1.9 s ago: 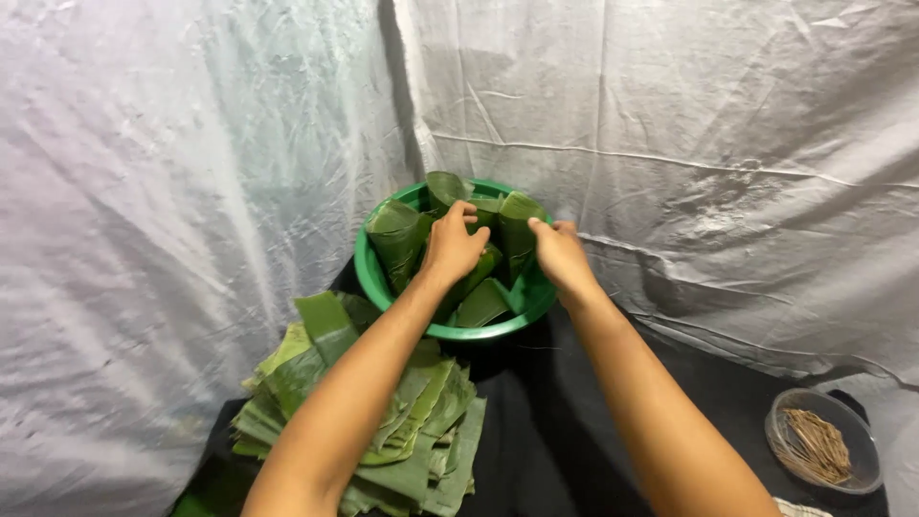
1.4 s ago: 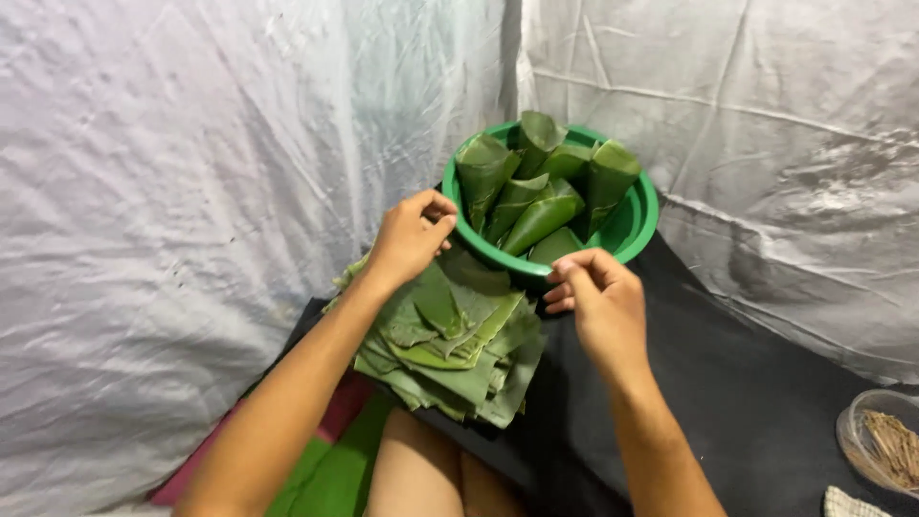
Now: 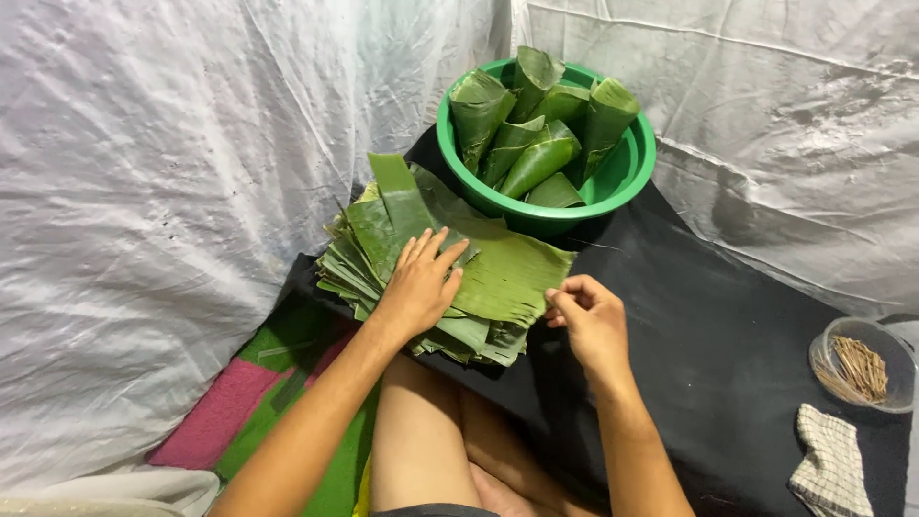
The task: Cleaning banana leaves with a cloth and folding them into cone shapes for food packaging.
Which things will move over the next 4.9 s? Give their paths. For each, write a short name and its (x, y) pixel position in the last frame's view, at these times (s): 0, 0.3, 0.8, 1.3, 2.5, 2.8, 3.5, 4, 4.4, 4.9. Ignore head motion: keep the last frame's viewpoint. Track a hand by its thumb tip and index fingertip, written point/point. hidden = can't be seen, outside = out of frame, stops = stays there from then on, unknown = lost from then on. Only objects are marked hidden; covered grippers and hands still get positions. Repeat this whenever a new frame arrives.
rectangular banana leaf sheet: (514, 279) (560, 288) (566, 272) (602, 314) (699, 387) stops
white checkered cloth: (833, 462) (833, 462) (833, 462) (833, 462) (833, 462) (833, 462) (711, 351) (682, 353) (752, 389) (804, 392)
left hand: (457, 272)/(466, 242) (457, 271)/(460, 243) (483, 254)/(470, 234) (515, 304)/(543, 266) (620, 379)/(643, 339) (616, 377)/(636, 335) (615, 376)/(631, 334) (612, 374)/(627, 331) (612, 375)/(627, 332) (614, 339)/(634, 307)
right hand: (550, 294)/(553, 295) (636, 311)/(641, 305) (645, 298)/(656, 297) (674, 348)/(680, 323) (742, 440)/(761, 408) (780, 458)/(794, 424) (723, 390)/(712, 345) (675, 382)/(669, 342) (746, 419)/(736, 377) (802, 427)/(799, 380)

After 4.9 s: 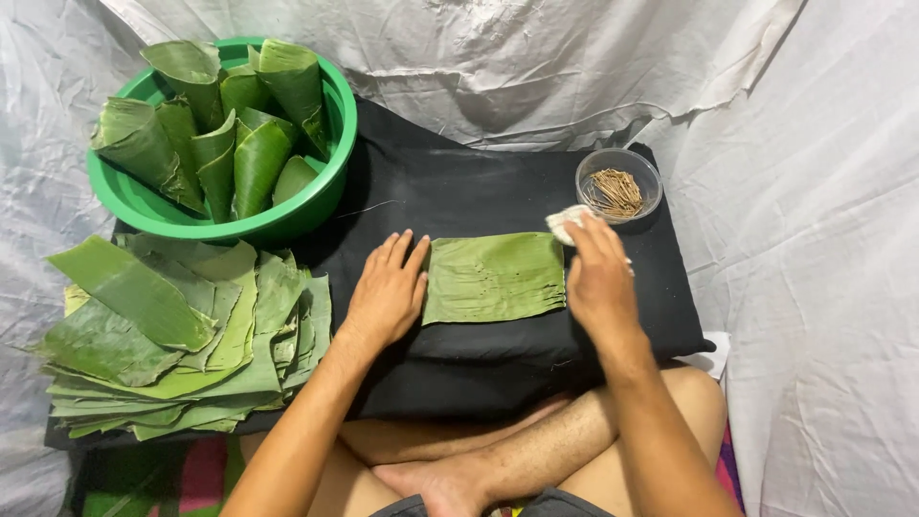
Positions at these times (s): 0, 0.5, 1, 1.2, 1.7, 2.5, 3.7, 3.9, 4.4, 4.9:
white checkered cloth: (577, 230) (452, 268) (532, 260) (550, 260) (563, 257) (461, 274) (446, 293) (462, 292) (558, 281) (475, 282)
left hand: (422, 277)/(424, 237) (422, 276)/(428, 242) (425, 275)/(430, 241) (424, 275)/(430, 241) (385, 249)/(407, 225) (430, 306)/(427, 273) (427, 315)/(428, 271) stops
right hand: (583, 261)/(564, 226) (455, 304)/(432, 274) (528, 289)/(513, 260) (547, 288)/(532, 258) (565, 284)/(550, 252) (465, 307)/(447, 275) (455, 322)/(431, 297) (477, 321)/(453, 296) (565, 308)/(546, 278) (502, 306)/(474, 284)

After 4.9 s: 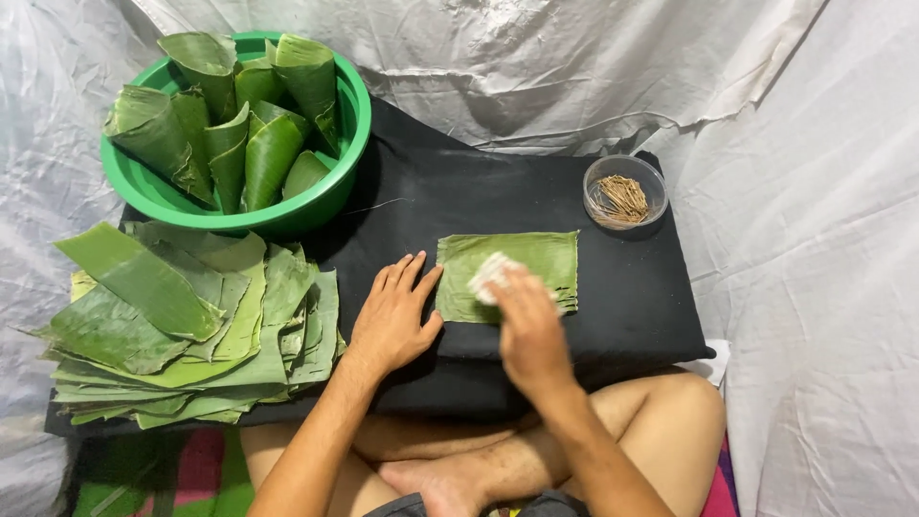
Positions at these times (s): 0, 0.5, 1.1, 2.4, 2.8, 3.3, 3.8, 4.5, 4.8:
rectangular banana leaf sheet: (507, 276) (507, 276) (507, 276) (498, 276) (489, 229) (486, 254) (488, 273) stops
white checkered cloth: (498, 279) (506, 296) (579, 295) (654, 290) (654, 290) (654, 290) (629, 279) (522, 239) (435, 244)
left hand: (434, 314)/(437, 267) (433, 314)/(436, 268) (436, 314)/(438, 268) (440, 248)/(439, 243) (420, 213)/(421, 206) (420, 297)/(425, 286) (423, 292)/(427, 263) (427, 300)/(426, 266) (425, 301)/(421, 268)
right hand: (512, 305)/(485, 283) (500, 333)/(474, 307) (570, 330)/(545, 304) (556, 244)/(560, 216) (561, 205)/(554, 195) (566, 287)/(555, 281) (594, 303)/(591, 269) (527, 265)/(512, 238) (435, 271)/(420, 248)

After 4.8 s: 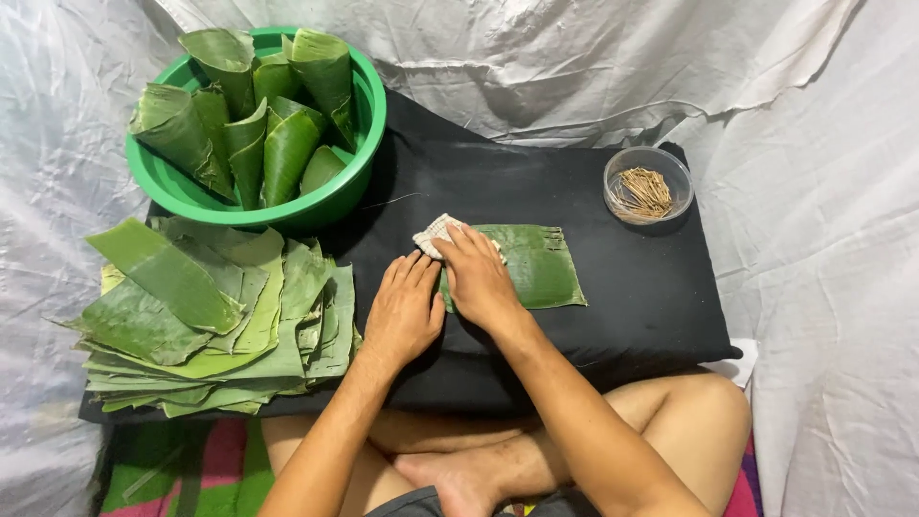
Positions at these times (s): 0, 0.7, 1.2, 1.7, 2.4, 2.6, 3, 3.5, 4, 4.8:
white checkered cloth: (448, 240) (541, 240) (542, 235) (479, 262) (581, 258) (541, 249) (461, 274) (545, 268) (592, 258) (491, 275)
right hand: (450, 266)/(435, 242) (542, 267)/(528, 239) (546, 257)/(531, 234) (484, 288)/(465, 264) (582, 280)/(570, 254) (548, 267)/(530, 247) (469, 299)/(447, 277) (546, 295)/(527, 268) (597, 281)/(583, 254) (504, 308)/(482, 284)

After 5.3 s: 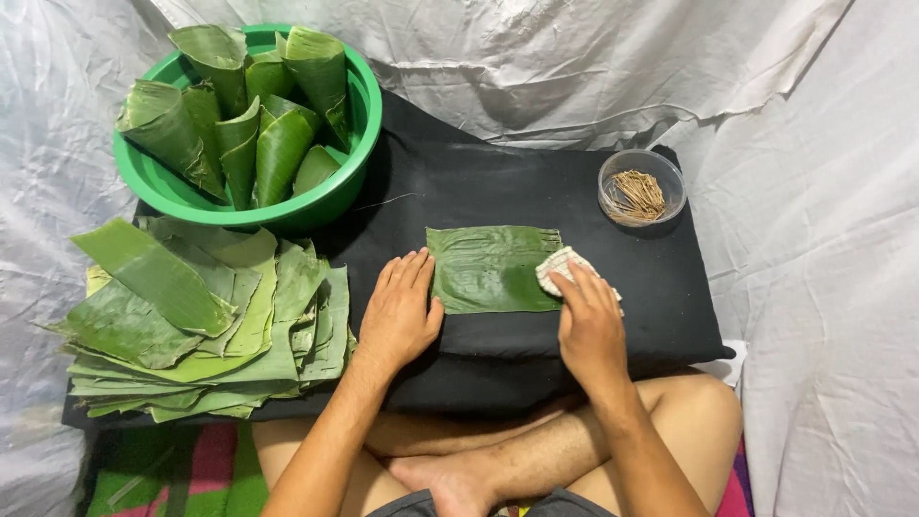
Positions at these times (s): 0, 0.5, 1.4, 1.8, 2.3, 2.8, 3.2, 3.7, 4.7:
white checkered cloth: (570, 274) (501, 262) (545, 287) (594, 284) (476, 285) (516, 299) (581, 294) (556, 245) (539, 253)
right hand: (570, 301)/(549, 276) (508, 290)/(485, 271) (539, 321)/(520, 292) (593, 313)/(572, 288) (488, 313)/(461, 293) (521, 328)/(495, 306) (586, 323)/(563, 300) (573, 277)/(551, 248) (530, 284)/(524, 257)

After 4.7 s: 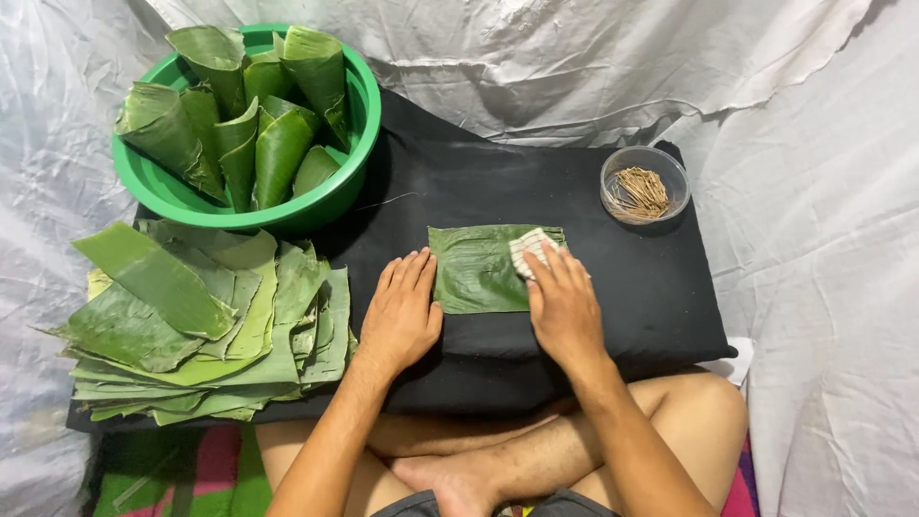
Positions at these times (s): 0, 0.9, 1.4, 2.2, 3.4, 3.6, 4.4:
rectangular banana leaf sheet: (503, 269) (503, 269) (506, 265) (493, 213) (512, 274) (512, 278) (498, 302)
white checkered cloth: (540, 254) (652, 270) (670, 283) stops
left hand: (434, 306)/(431, 260) (432, 298)/(431, 259) (442, 245)/(441, 218) (420, 193)/(421, 187) (511, 244)/(503, 224) (513, 248)/(503, 228) (470, 273)/(472, 260)
right hand: (532, 284)/(526, 257) (613, 271)/(625, 251) (557, 242)/(554, 228) (565, 189)/(562, 182) (580, 296)/(580, 294) (575, 297)/(579, 293) (533, 262)/(535, 253)

